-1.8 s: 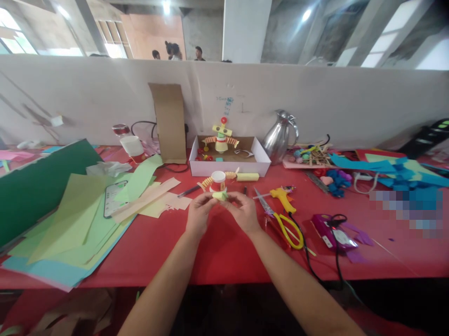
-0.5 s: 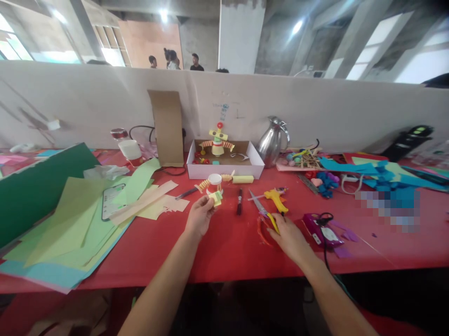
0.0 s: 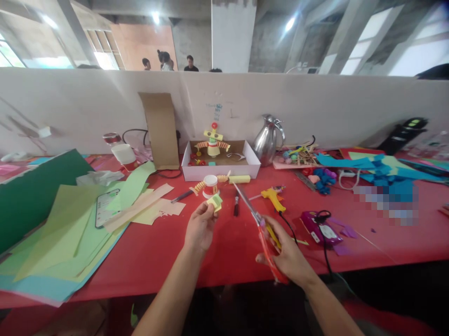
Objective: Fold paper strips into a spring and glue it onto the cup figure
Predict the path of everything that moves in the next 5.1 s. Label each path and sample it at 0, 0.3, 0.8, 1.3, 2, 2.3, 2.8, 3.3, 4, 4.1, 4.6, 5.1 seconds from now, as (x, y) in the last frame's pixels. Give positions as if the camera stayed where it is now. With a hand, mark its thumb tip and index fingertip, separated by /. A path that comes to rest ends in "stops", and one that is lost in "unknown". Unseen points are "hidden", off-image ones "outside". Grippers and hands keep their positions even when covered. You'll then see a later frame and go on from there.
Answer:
green and yellow paper spring: (215, 202) (221, 205) (222, 207) (222, 208) (211, 200) (217, 201) (217, 200) (212, 205) (212, 203) (213, 202) (216, 207) (217, 210)
scissors with red and yellow handles: (264, 232) (261, 235) (257, 241) (256, 242) (259, 217) (264, 218) stops
left hand: (215, 202)/(212, 204) (219, 206)/(215, 208) (221, 209)/(218, 211) (220, 209)/(217, 213) (212, 199)/(207, 202) (217, 201)/(214, 202) (222, 206)/(221, 199) (214, 210)/(212, 201) (210, 201)/(210, 195) (211, 201)/(212, 196) (219, 208)/(218, 204) (219, 211)/(217, 206)

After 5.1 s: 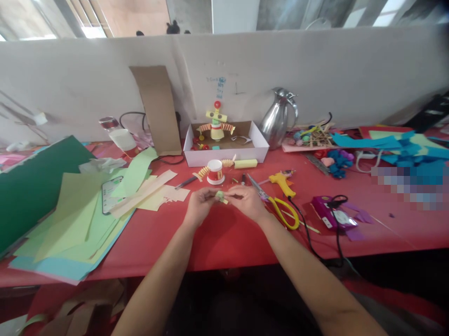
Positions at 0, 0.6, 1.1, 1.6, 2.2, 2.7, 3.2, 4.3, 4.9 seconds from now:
green and yellow paper spring: (221, 197) (221, 190) (223, 194) (223, 188) stops
yellow hot glue gun: (281, 182) (281, 182) (281, 182) (281, 182) (286, 175) (289, 170) (265, 188) (250, 195) (282, 181)
left hand: (223, 198)/(221, 192) (219, 194)/(218, 186) (219, 192)/(218, 191) (220, 191)/(216, 190) (219, 190)/(216, 185) (218, 192)/(215, 192) stops
right hand: (224, 196)/(221, 196) (223, 194)/(220, 189) (224, 192)/(222, 191) (224, 191)/(223, 186) unknown

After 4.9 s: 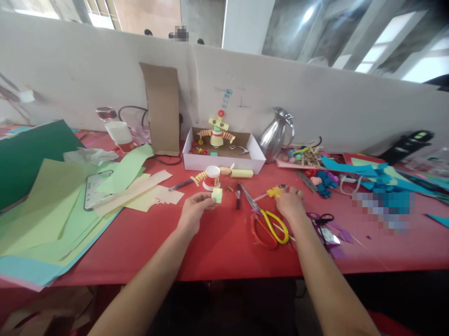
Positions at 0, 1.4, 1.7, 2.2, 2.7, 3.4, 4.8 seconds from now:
green and yellow paper spring: (217, 195) (223, 204) (223, 205) (225, 206) (225, 207) (225, 200) (226, 205)
left hand: (216, 198)/(214, 197) (222, 204)/(218, 201) (222, 204)/(219, 201) (221, 205)/(221, 202) (223, 205)/(221, 204) (225, 204)/(218, 191) (221, 206)/(225, 205)
right hand: (274, 193)/(276, 189) (226, 205)/(227, 200) (227, 205)/(227, 200) (229, 204)/(229, 201) (229, 203)/(227, 202) (228, 203)/(228, 200) (226, 206)/(227, 206)

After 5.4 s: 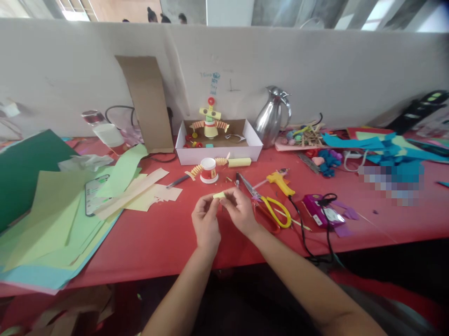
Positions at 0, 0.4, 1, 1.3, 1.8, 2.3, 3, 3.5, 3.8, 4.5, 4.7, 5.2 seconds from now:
green and yellow paper spring: (219, 196) (217, 195) (215, 206) (215, 209) (214, 205) (215, 201) (215, 203) (215, 201) (213, 204) (209, 197) stops
left hand: (217, 198)/(217, 197) (215, 198)/(214, 196) (213, 210)/(217, 208) (209, 211)/(215, 212) (214, 211)/(217, 208) (213, 206)/(216, 210) (210, 202)/(211, 203) (212, 199)/(212, 199) (210, 198)/(209, 206) (207, 202)/(208, 195) (206, 200)/(204, 193) (211, 206)/(208, 192)
right hand: (220, 199)/(222, 198) (219, 199)/(221, 198) (215, 212)/(218, 210) (217, 212)/(221, 217) (219, 205)/(223, 213) (219, 200)/(220, 207) (213, 207)/(220, 210) (214, 204)/(221, 209) (212, 208)/(219, 214) (218, 198)/(216, 204) (215, 205)/(218, 189) (216, 205)/(216, 192)

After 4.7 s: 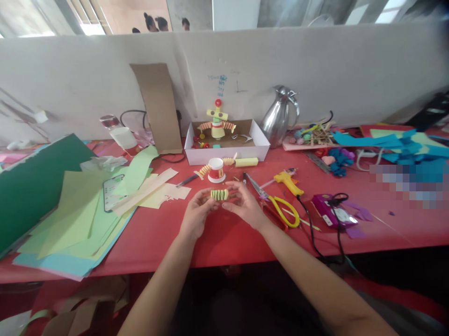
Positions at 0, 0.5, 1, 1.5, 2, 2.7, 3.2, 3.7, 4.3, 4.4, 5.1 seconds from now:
green and yellow paper spring: (220, 195) (221, 196) (219, 196) (222, 198) (220, 154) (213, 162) (214, 162) (214, 158) (214, 161) (214, 158) (203, 161)
left hand: (215, 197)/(213, 191) (220, 204)/(217, 191) (215, 199)/(216, 191) (221, 204)/(215, 181) (202, 197)/(192, 181) (195, 196)/(188, 186) (195, 196)/(186, 185) (195, 196)/(187, 186) (196, 196)/(188, 186) (196, 196)/(188, 187) (189, 191)/(182, 182)
right hand: (223, 203)/(226, 187) (225, 203)/(224, 190) (227, 202)/(222, 192) (226, 201)/(223, 187) (221, 158)/(219, 149) (217, 163)/(212, 155) (225, 158)/(221, 142) (217, 158)/(210, 153) (218, 162)/(211, 157) (220, 162)/(211, 153) (221, 154)/(213, 147)

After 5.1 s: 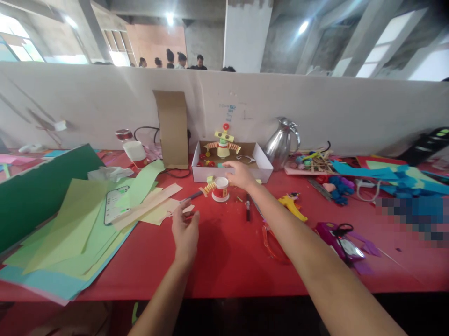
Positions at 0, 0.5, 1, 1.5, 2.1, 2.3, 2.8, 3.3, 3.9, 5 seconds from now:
green and yellow paper spring: (210, 179) (210, 179) (185, 172) (215, 201) (224, 211) (226, 216) (226, 219) (224, 221) (221, 220) (226, 211)
scissors with red and yellow handles: (269, 233) (269, 233) (269, 233) (272, 227) (289, 247) (273, 251) (273, 250) (272, 251) (275, 243) (268, 250)
left hand: (195, 208)/(189, 199) (208, 185)/(209, 178) (184, 175)/(179, 172) (208, 199)/(212, 194) (222, 213)/(216, 202) (225, 217)/(217, 204) (226, 220)/(217, 206) (225, 224)/(216, 206) (220, 223)/(215, 210) (226, 215)/(220, 207)
right hand: (228, 174)/(221, 166) (227, 219)/(216, 219) (238, 224)/(228, 219) (281, 239)/(276, 225) (278, 265)/(284, 228) (268, 268)/(270, 235) (265, 266)/(268, 235) (267, 262)/(264, 235) (272, 250)/(272, 232) (263, 261)/(267, 234)

